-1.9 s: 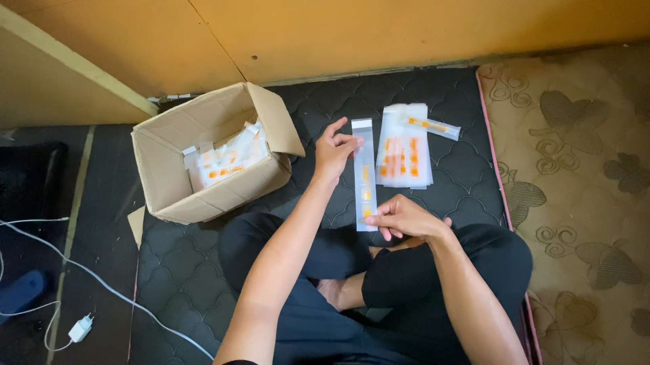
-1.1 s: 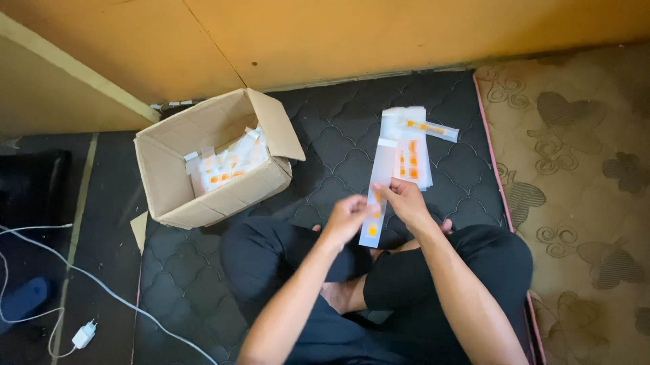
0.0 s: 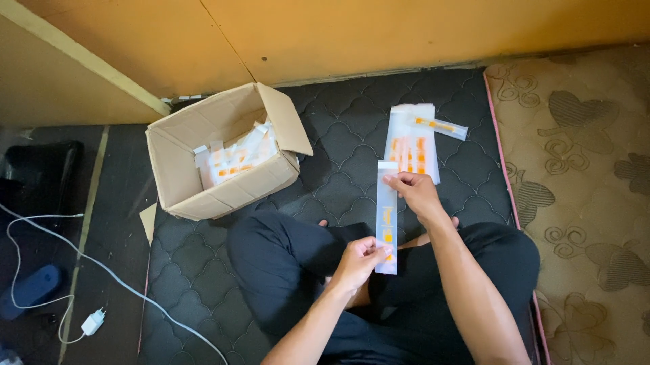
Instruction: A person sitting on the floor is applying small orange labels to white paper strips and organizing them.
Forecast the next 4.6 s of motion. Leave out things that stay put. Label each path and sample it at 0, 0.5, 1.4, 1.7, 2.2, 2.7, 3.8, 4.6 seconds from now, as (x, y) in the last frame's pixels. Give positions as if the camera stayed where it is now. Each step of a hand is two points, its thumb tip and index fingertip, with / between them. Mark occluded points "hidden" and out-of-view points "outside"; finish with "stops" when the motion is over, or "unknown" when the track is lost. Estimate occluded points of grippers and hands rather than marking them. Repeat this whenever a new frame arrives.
long translucent strip with orange labels: (387, 217) (385, 189) (411, 146) (419, 142) (418, 138) (416, 130) hidden hidden
short narrow strip packet with orange labels: (440, 126) (440, 126) (433, 118) (441, 102) (427, 120) (434, 115) (435, 126) (435, 126)
left hand: (393, 249)/(391, 253) (377, 196)/(381, 178) (404, 161)/(401, 135) (414, 159)/(414, 134) (421, 163)/(417, 136) (405, 146)/(403, 131) (243, 194)/(246, 176) (180, 146)/(185, 151)
right hand: (386, 179)/(389, 187) (393, 150)/(395, 162) (445, 122)/(443, 122) (452, 121)/(453, 115) (447, 126)/(441, 124) (430, 118)/(436, 110) (268, 177)/(260, 158) (213, 135)/(218, 131)

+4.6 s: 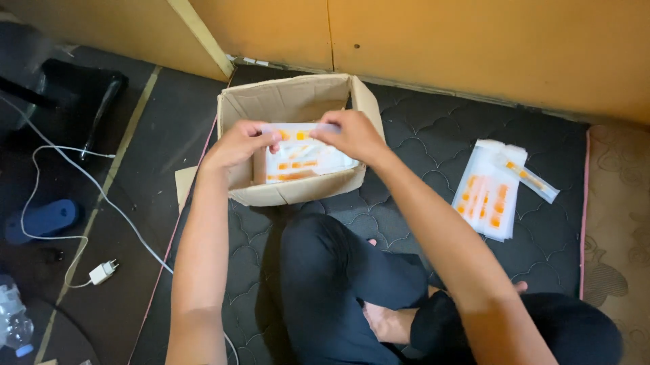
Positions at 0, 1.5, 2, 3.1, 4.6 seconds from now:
long translucent strip with orange labels: (310, 133) (479, 237) stops
left hand: (274, 138)/(277, 144) (425, 214)/(433, 214) (426, 215)/(435, 215) (431, 219)/(440, 215) (426, 212)/(432, 212)
right hand: (316, 137)/(321, 133) (522, 250)/(520, 244) (530, 253)/(526, 245) (536, 261)/(537, 255) (541, 255)/(537, 256)

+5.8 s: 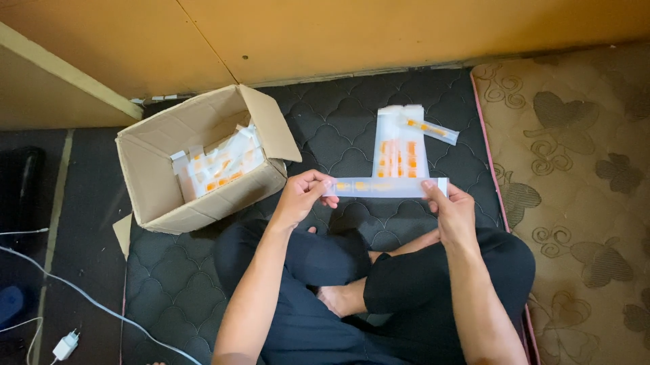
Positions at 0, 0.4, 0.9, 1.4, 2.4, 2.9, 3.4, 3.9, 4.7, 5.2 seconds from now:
long translucent strip with orange labels: (386, 188) (392, 195) (389, 206) (388, 207) (392, 210) (375, 188) (372, 203) (370, 206) (372, 205) (381, 180)
left hand: (329, 184)/(335, 182) (343, 218)/(346, 217) (391, 263)/(387, 265) (383, 264)/(382, 262) (395, 237)/(394, 241) (370, 151)/(373, 142) (370, 159)/(362, 140) (371, 164)/(366, 147) (371, 163)/(367, 148) (333, 170)/(335, 163)
right hand: (422, 181)/(425, 189) (422, 170)/(424, 176) (387, 164)/(403, 150) (391, 167)/(397, 164) (388, 177)/(387, 181) (380, 233)/(382, 244) (375, 244)/(391, 256) (372, 245)/(385, 255) (374, 246)/(382, 254) (425, 193)/(423, 195)

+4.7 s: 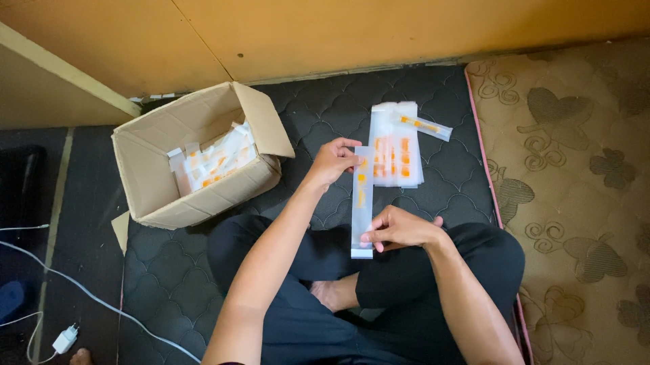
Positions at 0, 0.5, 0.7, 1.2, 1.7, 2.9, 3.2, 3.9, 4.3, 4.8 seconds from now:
long translucent strip with orange labels: (363, 202) (372, 177) (384, 177) (383, 181) (388, 177) (383, 174) (382, 174) (377, 192) (369, 193) (373, 196)
left hand: (362, 161)/(359, 146) (324, 167)/(327, 161) (328, 179)/(335, 175) (328, 182)/(336, 176) (329, 182)/(337, 173) (328, 178)/(335, 170) (327, 178)/(335, 170) (364, 246)/(364, 249) (372, 247)/(369, 254) (376, 248)/(374, 257)
right hand: (364, 242)/(372, 250) (415, 190)/(413, 192) (426, 177)/(425, 174) (428, 179)/(427, 176) (409, 172)/(406, 183) (417, 168)/(418, 174) (418, 168)/(418, 174) (382, 153)/(383, 158) (367, 155)/(369, 159) (373, 161)/(374, 163)

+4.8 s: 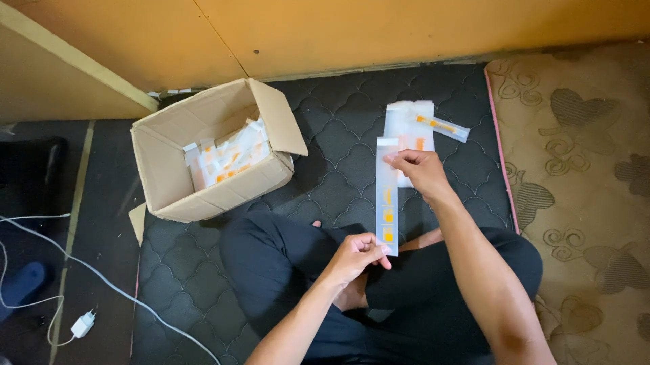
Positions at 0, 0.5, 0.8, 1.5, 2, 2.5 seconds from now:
short narrow strip packet with orange labels: (442, 126) (442, 126) (442, 126) (435, 120) (432, 102) (432, 94)
long translucent strip with orange labels: (387, 197) (389, 193) (387, 190) (395, 172) (395, 144) (397, 142)
left hand: (388, 250)/(386, 258) (389, 244)/(390, 239) (378, 194)/(380, 189) (384, 172)/(387, 167) (400, 143)/(402, 140) (406, 142)/(404, 137)
right hand: (388, 161)/(389, 163) (390, 158)/(390, 161) (391, 156)/(392, 159) (440, 133)/(441, 122) (441, 117)/(445, 110) (443, 111)/(447, 102)

